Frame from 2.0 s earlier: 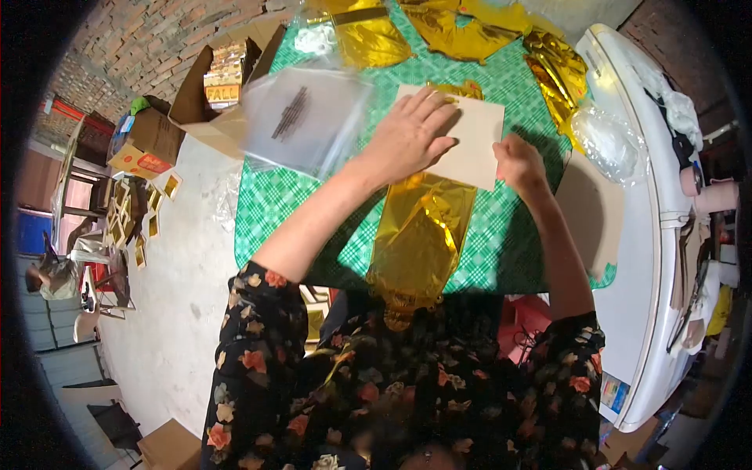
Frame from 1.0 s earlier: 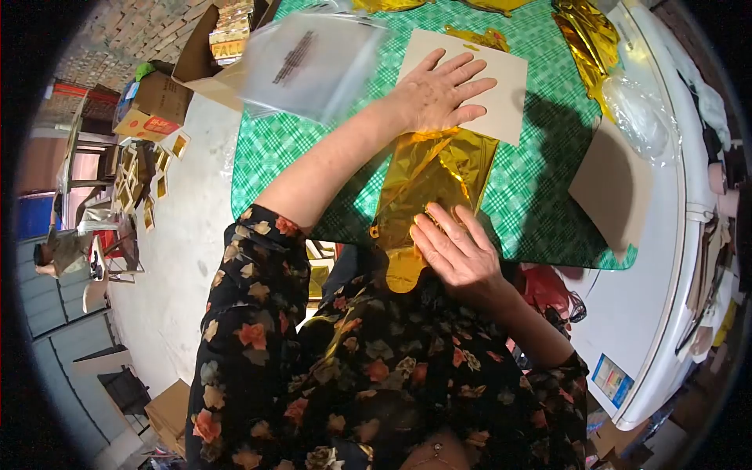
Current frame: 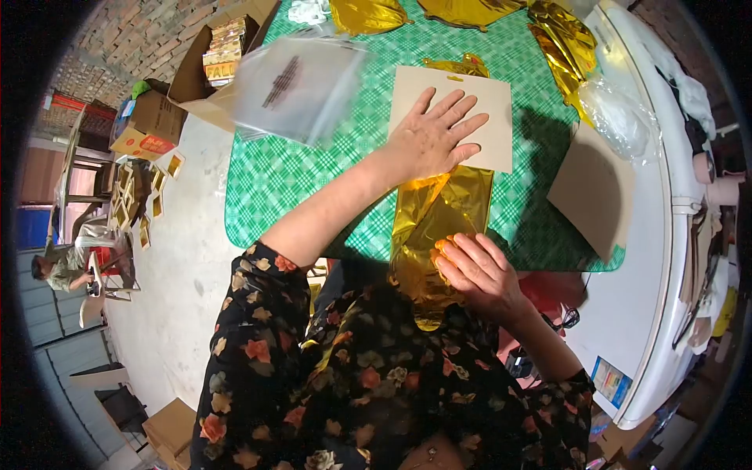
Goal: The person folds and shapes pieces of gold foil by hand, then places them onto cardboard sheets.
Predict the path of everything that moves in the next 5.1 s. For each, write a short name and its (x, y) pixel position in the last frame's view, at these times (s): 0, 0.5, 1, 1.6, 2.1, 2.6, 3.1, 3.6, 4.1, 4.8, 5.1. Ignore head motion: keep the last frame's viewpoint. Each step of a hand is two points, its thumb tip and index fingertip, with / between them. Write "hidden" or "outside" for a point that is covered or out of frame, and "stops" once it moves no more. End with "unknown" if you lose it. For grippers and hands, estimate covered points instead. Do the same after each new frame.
gold foil balloon: (439, 209) (433, 208) (434, 207) (443, 183) (456, 110) (458, 119) (456, 118) (456, 120) (454, 121) (458, 127) (456, 127)
cardboard sheet with printed front: (452, 120) (453, 120) (452, 119) (452, 119) (397, 142) (494, 186) (501, 185) (408, 89) (408, 88) (411, 93) (414, 87)
left hand: (474, 150)/(484, 114) (463, 145)/(480, 119) (455, 145)/(474, 125) (458, 137)/(474, 110) (422, 66)/(451, 74) (439, 90)/(448, 91) (433, 82)/(447, 89) (420, 124)/(417, 116) (417, 123)/(409, 131) (420, 128)/(416, 136) (413, 125)/(406, 104)
right hand: (454, 276)/(441, 258) (469, 240)/(455, 223) (464, 248)/(451, 228) (475, 211)/(472, 192) (480, 97)/(476, 103) (482, 139)/(478, 128) (480, 147)/(478, 139) (485, 144)/(481, 140) (483, 139)/(482, 140) (487, 159)/(496, 156) (485, 156)/(493, 152)

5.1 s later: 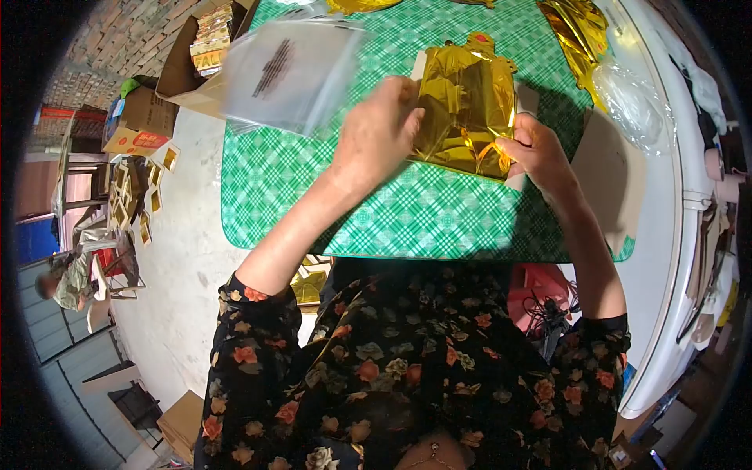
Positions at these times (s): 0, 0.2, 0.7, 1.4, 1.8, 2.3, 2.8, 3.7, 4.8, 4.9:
cardboard sheet with printed front: (418, 68) (419, 72) (423, 73) (417, 76) stops
left hand: (419, 110)/(410, 88) (449, 155)/(457, 111) (456, 174)/(465, 115) (416, 145)/(409, 95) (414, 143)/(416, 97) (416, 141)/(419, 95) (414, 140)/(420, 93) (481, 192)/(485, 131) unknown
right hand: (496, 141)/(504, 138) (494, 136)/(507, 139) (495, 135)/(509, 140) (498, 142)/(505, 140) (502, 144)/(508, 141) (498, 174)/(517, 135) (499, 172)/(514, 131) (499, 169)/(515, 133) (511, 111)/(522, 108) (506, 100)/(518, 106)

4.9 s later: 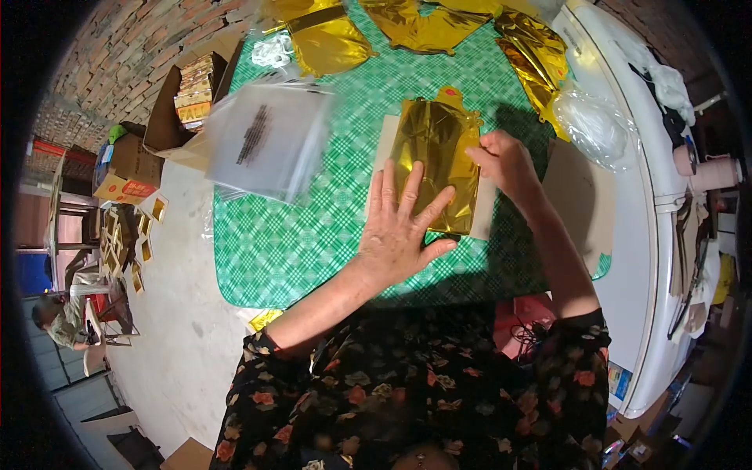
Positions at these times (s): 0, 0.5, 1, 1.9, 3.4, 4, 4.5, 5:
right hand: (469, 150)/(481, 153) (468, 137)/(472, 131) (484, 150)/(482, 132) (466, 171)/(465, 180) (418, 186)/(397, 148) (417, 126)/(394, 106) (408, 118)/(403, 113) (412, 116)/(419, 110)

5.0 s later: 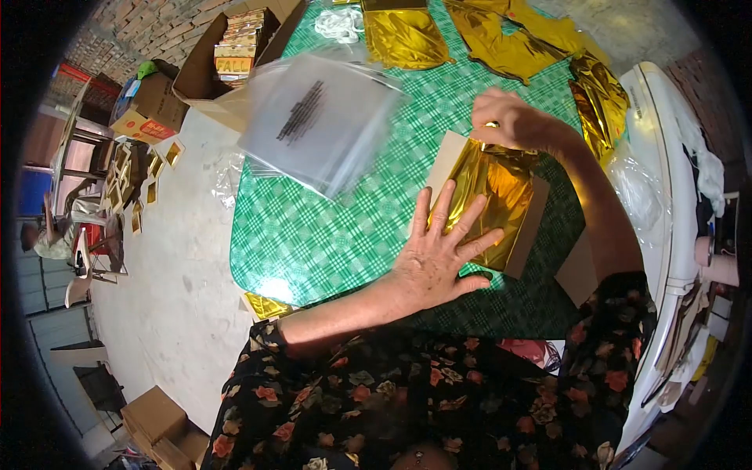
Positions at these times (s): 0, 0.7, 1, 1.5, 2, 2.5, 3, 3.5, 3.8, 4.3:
right hand: (479, 141)/(486, 135) (467, 139)/(468, 122) (470, 167)/(466, 154) (469, 151)/(476, 145) (468, 124)/(473, 114) (461, 208)/(453, 157) (469, 169)/(464, 129) stops

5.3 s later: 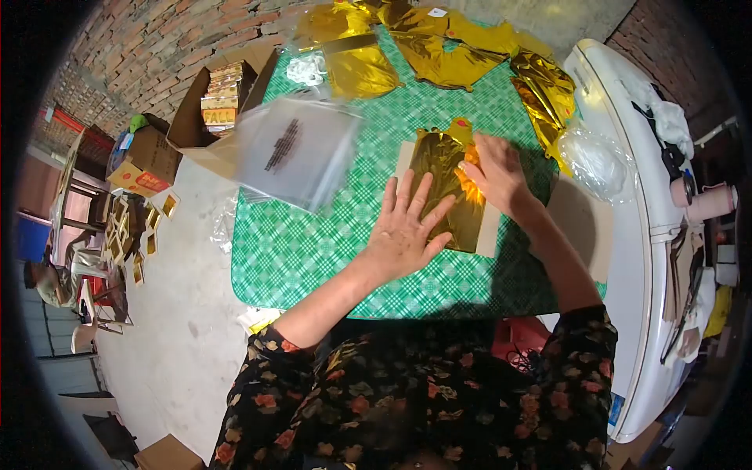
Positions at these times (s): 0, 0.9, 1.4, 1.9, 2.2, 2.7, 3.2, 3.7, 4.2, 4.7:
gold foil balloon: (449, 186) (449, 182) (428, 222) (426, 261) (428, 263) (431, 275) (426, 275) (430, 280) stops
cardboard sheet with printed front: (404, 160) (403, 158) (373, 214) (479, 253) (481, 250) (481, 243) (481, 238) (480, 249) (477, 259) (470, 291)
right hand: (462, 168)/(476, 138) (455, 141)/(460, 132) (456, 263)/(451, 249) (438, 316)/(440, 309) (440, 313)/(443, 307) (454, 335)/(461, 288) (460, 308)/(459, 268) (453, 326)/(459, 278) (474, 310)/(487, 272) (476, 330)/(474, 321)

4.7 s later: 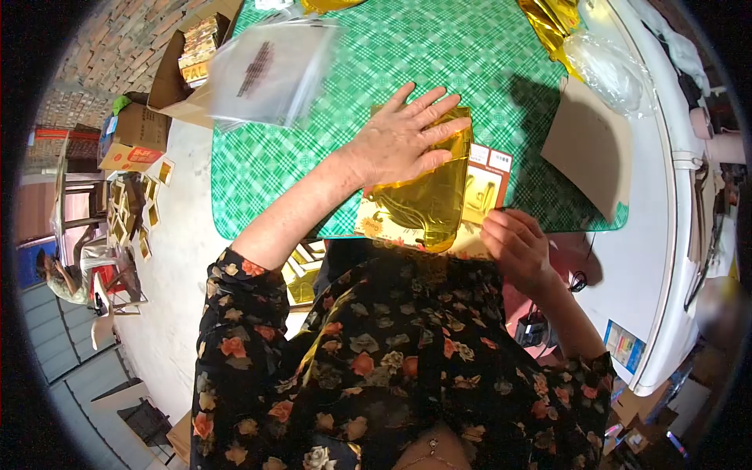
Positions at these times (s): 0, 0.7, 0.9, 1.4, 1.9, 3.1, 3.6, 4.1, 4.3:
gold foil balloon: (428, 190) (432, 188) (431, 187) (430, 188) (430, 186) (427, 172) (432, 175) stops
cardboard sheet with printed front: (476, 197) (537, 53) (488, 52) (455, 45) stops
left hand: (448, 157)/(467, 120) (453, 155)/(467, 118) (452, 154)/(468, 117) (452, 151)/(467, 115) (454, 141)/(464, 105) (369, 110)/(369, 99) (380, 112)/(366, 107) (384, 114)/(369, 106) (389, 111)/(382, 91)
right hand: (486, 248)/(483, 236) (601, 104)/(590, 95) (540, 73)/(528, 73) (484, 159)/(474, 169) (468, 151)/(471, 175) (466, 145)/(482, 144) (468, 140)/(481, 145) (474, 138)/(484, 139) (474, 138)/(484, 138)

